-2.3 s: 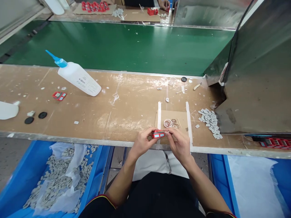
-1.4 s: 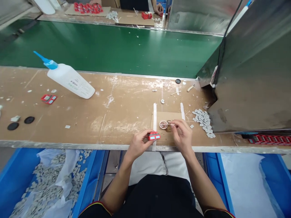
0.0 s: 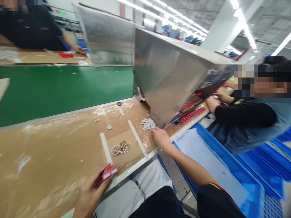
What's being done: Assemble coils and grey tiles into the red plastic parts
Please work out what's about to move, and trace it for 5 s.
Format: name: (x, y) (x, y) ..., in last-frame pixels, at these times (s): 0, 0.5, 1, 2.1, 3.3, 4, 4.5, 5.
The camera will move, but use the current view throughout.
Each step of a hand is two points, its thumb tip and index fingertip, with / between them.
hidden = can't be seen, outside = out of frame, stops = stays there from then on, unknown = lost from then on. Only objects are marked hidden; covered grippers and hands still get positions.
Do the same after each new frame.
red plastic part: hidden (114, 175) (113, 178) (116, 170) (112, 177) (111, 180) (183, 126) (190, 117)
small grey tile: hidden (122, 173) (115, 172) hidden hidden hidden hidden hidden
right hand: (153, 133)/(151, 135) (123, 172)/(124, 174) (116, 170)/(115, 174) (115, 175)/(111, 167) (117, 177)/(117, 180) (114, 183)/(117, 186) (184, 127)/(182, 130) (187, 115)/(187, 112)

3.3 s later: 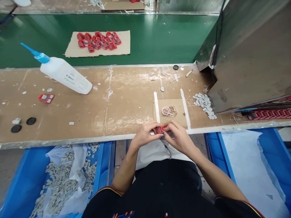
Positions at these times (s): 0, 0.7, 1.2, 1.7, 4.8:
red plastic part: (160, 130) (160, 132) (260, 121) (277, 113) hidden
right hand: (164, 132)/(165, 134) (163, 135)/(165, 138) (260, 122)/(253, 124) (275, 108)/(275, 105) unknown

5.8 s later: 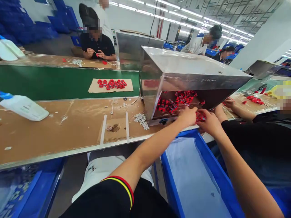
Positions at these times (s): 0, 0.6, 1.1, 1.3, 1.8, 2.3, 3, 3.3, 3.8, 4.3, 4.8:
red plastic part: hidden hidden hidden (82, 117) (97, 137) (89, 139) (104, 137) stops
bunch of red plastic parts: (199, 116) (94, 112) (82, 119) (79, 121) stops
thin wooden stick: hidden hidden hidden hidden hidden hidden (111, 126) (112, 128) (106, 132) (107, 132) (109, 128)
left hand: (194, 123)/(196, 113) (83, 121)/(86, 107) (73, 120)/(73, 112) (86, 123)/(86, 113) (99, 143)/(109, 134) (84, 144)/(93, 139) (105, 138)/(106, 136) stops
right hand: (198, 122)/(196, 111) (96, 115)/(88, 106) (85, 116)/(81, 112) (81, 112)/(81, 107) (97, 141)/(93, 118) (105, 130)/(107, 127) (109, 124)/(107, 126) (112, 125)/(110, 125) (106, 130)/(102, 131) (104, 130)/(101, 133) (107, 127)/(105, 126)

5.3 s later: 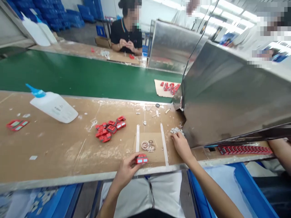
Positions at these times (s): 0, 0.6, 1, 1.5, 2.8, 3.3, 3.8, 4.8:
red plastic part: (141, 159) (143, 162) (144, 164) (143, 166) (145, 172) (154, 182) (153, 198) (147, 185)
left hand: (144, 162)/(144, 156) (142, 165)/(145, 152) (144, 169)/(146, 159) (144, 168)/(146, 161) (144, 168)/(148, 167) (149, 185)/(150, 186) (154, 207)/(154, 193) (151, 189)/(154, 179)
right hand: (174, 137)/(170, 137) (174, 137)/(169, 137) (149, 162)/(148, 165) (146, 159)/(145, 163) (148, 169)/(147, 168) (150, 189)/(149, 178) (154, 207)/(154, 194) (154, 187)/(154, 190)

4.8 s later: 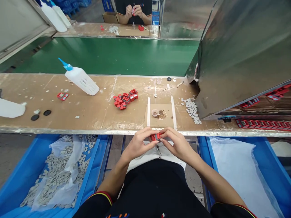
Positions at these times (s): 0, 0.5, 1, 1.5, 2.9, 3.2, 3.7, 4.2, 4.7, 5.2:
red plastic part: (156, 137) (174, 141) (249, 123) hidden hidden hidden hidden hidden hidden hidden
red plastic part: hidden hidden (123, 106) (122, 107) (147, 121) (148, 122) stops
thin wooden stick: (165, 113) (165, 113) (165, 113) (165, 113) (159, 113) (160, 115) (153, 118) (153, 118) (165, 113) (165, 113)
left hand: (158, 141)/(161, 135) (149, 129)/(151, 124) (125, 108)/(122, 103) (127, 109)/(122, 107) (149, 124)/(148, 120) (150, 124)/(149, 120) (150, 124)/(150, 121) (149, 124)/(150, 121) (148, 124)/(150, 121) (149, 127)/(151, 123)
right hand: (161, 139)/(161, 141) (181, 144)/(179, 147) (240, 118)/(239, 124) (209, 133)/(208, 132) (160, 109)/(158, 112) (161, 111)/(159, 113) (154, 116)/(151, 118) (155, 115)/(152, 117) (170, 108)/(168, 105) (183, 105)/(181, 108)

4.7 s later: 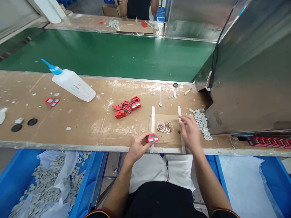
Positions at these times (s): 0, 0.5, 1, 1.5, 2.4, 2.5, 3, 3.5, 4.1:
red plastic part: (152, 138) (153, 139) (156, 139) (161, 147) (157, 151) (156, 148) (163, 149) (165, 148) (164, 146)
small grey tile: hidden hidden hidden (179, 139) (161, 148) (160, 146) hidden hidden hidden
left hand: (153, 141)/(154, 136) (154, 143)/(155, 138) (159, 145)/(157, 132) (162, 153)/(162, 142) (156, 150)/(159, 147) (157, 150)/(159, 147) (163, 155)/(164, 150) (163, 150)/(165, 152) (163, 151)/(166, 143)
right hand: (179, 122)/(176, 118) (192, 116)/(189, 119) unknown

